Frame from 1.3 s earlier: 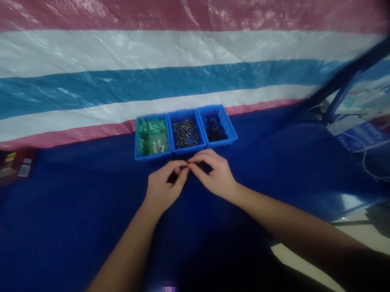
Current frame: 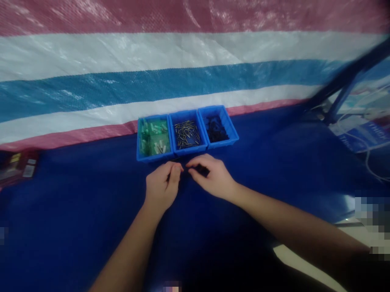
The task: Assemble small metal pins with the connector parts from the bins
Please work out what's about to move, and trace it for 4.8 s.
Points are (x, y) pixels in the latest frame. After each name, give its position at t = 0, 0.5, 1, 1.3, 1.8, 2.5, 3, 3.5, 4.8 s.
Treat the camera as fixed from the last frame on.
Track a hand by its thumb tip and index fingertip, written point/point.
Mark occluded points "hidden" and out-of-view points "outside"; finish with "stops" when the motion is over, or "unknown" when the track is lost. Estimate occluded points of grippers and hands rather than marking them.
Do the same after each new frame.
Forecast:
small metal pin: (183, 170) (183, 172) (188, 166) stops
left hand: (176, 165)/(182, 171) (176, 165)/(182, 170) (185, 167)/(186, 168) (185, 168)/(185, 165) (184, 168)/(185, 171) (186, 169)/(191, 162) (186, 169)/(188, 161) (184, 167)/(187, 164) (186, 169)/(188, 168)
right hand: (191, 170)/(187, 168) (189, 177)/(184, 179) (192, 168)/(190, 165) (193, 168)/(190, 164) (193, 170)/(189, 170) (193, 166)/(190, 163) (193, 165)/(192, 164) (190, 168)/(188, 163) (193, 166)/(190, 165)

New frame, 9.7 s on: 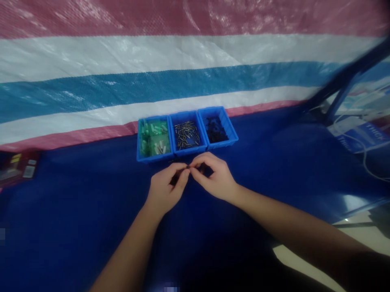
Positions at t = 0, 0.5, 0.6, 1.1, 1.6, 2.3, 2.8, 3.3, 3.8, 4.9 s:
right hand: (192, 170)/(191, 170) (192, 167)/(189, 161) (192, 167)/(189, 163) (191, 170)/(189, 167) stops

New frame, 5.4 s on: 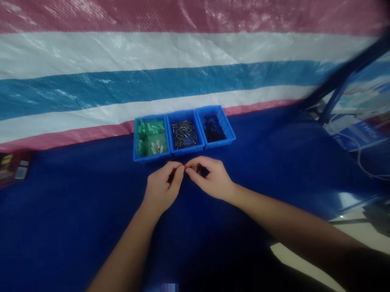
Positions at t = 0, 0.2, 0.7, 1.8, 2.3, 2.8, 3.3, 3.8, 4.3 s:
right hand: (188, 171)/(185, 169) (188, 171)/(185, 169) (188, 170)/(186, 169) (189, 171)/(185, 169) (190, 167)/(185, 167) (188, 166)/(188, 162) (189, 164)/(187, 162) (190, 161)/(190, 158) (213, 142)/(213, 137)

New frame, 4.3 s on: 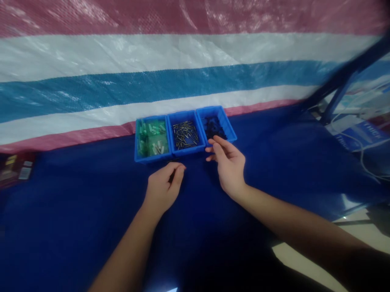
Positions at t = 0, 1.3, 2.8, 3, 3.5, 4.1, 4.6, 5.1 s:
left hand: (180, 168)/(184, 169) (146, 156)/(156, 163) (180, 168)/(183, 167) (180, 170)/(183, 168) (184, 172)/(184, 168) (183, 170)/(183, 165) stops
right hand: (214, 143)/(213, 137) (183, 194)/(173, 192) (188, 168)/(187, 162) (189, 168)/(186, 161) (190, 166)/(191, 166) (190, 168)/(187, 166) stops

